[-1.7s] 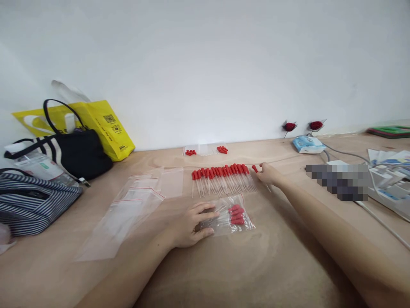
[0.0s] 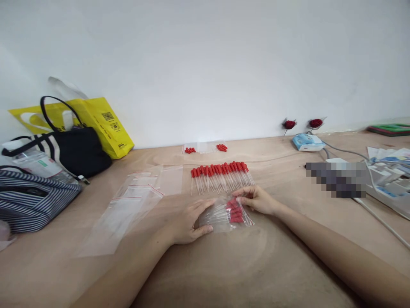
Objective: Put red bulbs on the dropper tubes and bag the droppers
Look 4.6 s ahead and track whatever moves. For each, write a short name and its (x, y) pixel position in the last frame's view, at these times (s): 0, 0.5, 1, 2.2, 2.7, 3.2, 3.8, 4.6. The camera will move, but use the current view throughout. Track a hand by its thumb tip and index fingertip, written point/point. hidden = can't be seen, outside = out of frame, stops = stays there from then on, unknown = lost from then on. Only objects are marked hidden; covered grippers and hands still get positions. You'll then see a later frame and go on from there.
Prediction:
clear zip bag: (225, 214) (226, 215) (226, 220) (257, 197) (263, 172) stops
clear zip bag: (106, 230) (106, 230) (106, 230) (107, 224) (119, 215) (144, 204) (220, 217) (224, 215)
red-bulb dropper: hidden hidden hidden hidden hidden (251, 176) (251, 175) (258, 185)
left hand: (211, 228)/(216, 203) (211, 228)/(216, 204) (208, 225)/(215, 208) (138, 207)/(128, 209) (126, 211)/(126, 221) (151, 207)/(161, 198) (221, 228)/(226, 212) (214, 228)/(220, 206)
right hand: (235, 199)/(231, 198) (245, 215)/(235, 199) (244, 223)/(248, 210) (269, 184)/(268, 184) (274, 167)/(276, 171) (263, 183)/(263, 184) (247, 167)/(247, 166) (266, 166)/(265, 171)

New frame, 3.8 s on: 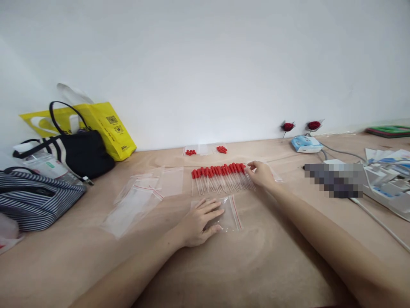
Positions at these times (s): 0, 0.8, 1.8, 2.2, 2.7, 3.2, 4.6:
red-bulb dropper: (251, 176) (257, 185) (236, 212) (227, 211) (223, 209) stops
red-bulb dropper: hidden hidden (248, 176) (248, 176) (248, 176) (246, 173) (248, 196)
left hand: (221, 227)/(226, 212) (214, 227)/(220, 206) (212, 230)/(218, 204) (213, 231)/(219, 204) (212, 227)/(217, 207) (211, 230)/(219, 212) (210, 227)/(216, 205)
right hand: (247, 168)/(247, 167) (264, 167)/(264, 172) (244, 209)/(246, 206) (237, 212)/(236, 210) (246, 177)/(246, 180) (236, 164)/(237, 165) (258, 183)/(260, 187)

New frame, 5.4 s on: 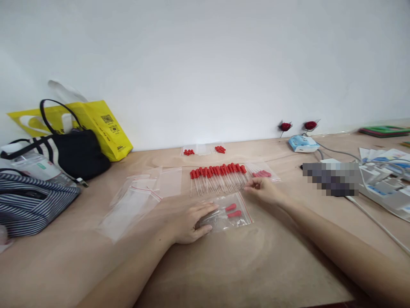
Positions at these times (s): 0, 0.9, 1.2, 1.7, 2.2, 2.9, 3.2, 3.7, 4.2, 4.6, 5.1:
red-bulb dropper: (247, 176) (257, 178) (257, 190) (241, 201) (227, 211) hidden hidden hidden hidden hidden hidden
red-bulb dropper: hidden (249, 176) (249, 176) (249, 176) (249, 176) (248, 176) (255, 178) (252, 190) (235, 200) (230, 203) (227, 204)
right hand: (244, 189)/(245, 191) (260, 161)/(259, 161) (269, 175)/(267, 176) (252, 192)/(252, 192) (238, 210)/(238, 213) (245, 172)/(246, 169) (252, 173)/(256, 160) (257, 181)/(262, 174) (246, 196)/(243, 191) (239, 199)/(239, 197) (238, 200)/(237, 198)

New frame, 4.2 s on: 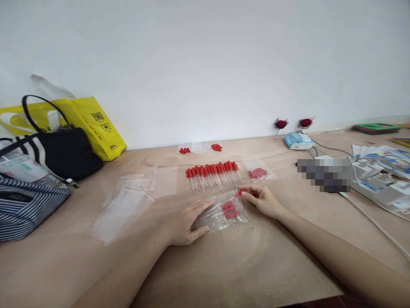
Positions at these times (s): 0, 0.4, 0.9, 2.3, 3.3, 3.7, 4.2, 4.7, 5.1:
clear zip bag: (222, 211) (222, 211) (221, 211) (222, 211) (222, 211) (222, 211) (222, 211) (221, 211) (246, 175)
red-bulb dropper: (231, 198) (226, 202) (223, 203) hidden hidden hidden hidden hidden hidden
red-bulb dropper: (239, 174) (239, 174) (239, 174) (240, 174) (242, 191) (231, 197) (221, 203) hidden hidden
left hand: (206, 229)/(214, 203) (206, 229)/(214, 203) (207, 228)/(215, 203) (205, 230)/(214, 205) (206, 229)/(213, 202) (206, 228)/(213, 202) (206, 229)/(214, 203) (206, 229)/(216, 209) (197, 206)/(199, 193)
right hand: (242, 194)/(239, 190) (236, 198)/(236, 196) (234, 199)/(233, 197) (235, 171)/(237, 167) (249, 181)/(251, 180) (238, 192)/(242, 190) (233, 195)/(232, 201) (231, 196)/(237, 199) (264, 167)/(266, 171)

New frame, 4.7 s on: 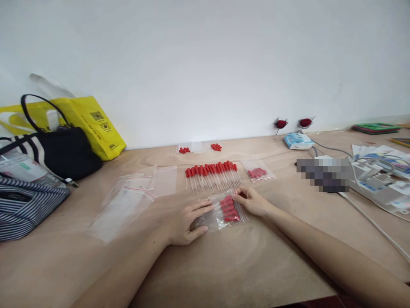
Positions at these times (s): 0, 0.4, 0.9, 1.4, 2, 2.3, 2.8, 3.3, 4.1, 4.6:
clear zip bag: (220, 211) (245, 175) (258, 170) (261, 170) stops
clear zip bag: (116, 215) (116, 215) (116, 213) (135, 202) (207, 206) (212, 212) (212, 213) (213, 214) (225, 212) (225, 211)
red-bulb dropper: hidden hidden (237, 174) (237, 174) (237, 174) (235, 171) (242, 170) (244, 191) (231, 204) (224, 210)
left hand: (205, 229)/(215, 209) (196, 206)/(198, 193) (137, 204)/(130, 208) (159, 205)/(167, 199) (211, 227)/(219, 211) (213, 239)/(225, 225) (213, 242)/(224, 225) (214, 241)/(224, 224) (209, 224)/(214, 201) (211, 226)/(215, 203)
right hand: (230, 196)/(236, 199) (263, 167)/(265, 171) (270, 167)/(277, 167) (252, 180)/(254, 178) (238, 173)/(236, 172) (227, 163)/(227, 162) (241, 156)/(242, 157) (255, 178)/(256, 180) (243, 201)/(245, 201) (240, 197)/(239, 200)

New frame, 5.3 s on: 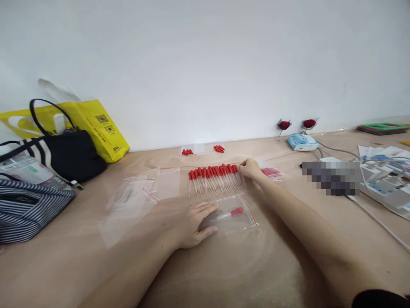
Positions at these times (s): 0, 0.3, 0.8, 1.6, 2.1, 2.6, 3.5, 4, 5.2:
red-bulb dropper: (242, 175) (256, 181) (252, 191) (228, 209) stops
red-bulb dropper: hidden hidden (239, 175) (239, 175) (239, 175) (240, 175) (250, 191) (230, 205) (226, 207)
right hand: (240, 167)/(239, 168) (259, 165)/(258, 163) (262, 180)/(262, 181) (246, 185)/(244, 187) (231, 167)/(234, 168) (234, 163)/(235, 164) (261, 180)/(263, 183) (241, 202)/(244, 195) (246, 188)/(244, 185)

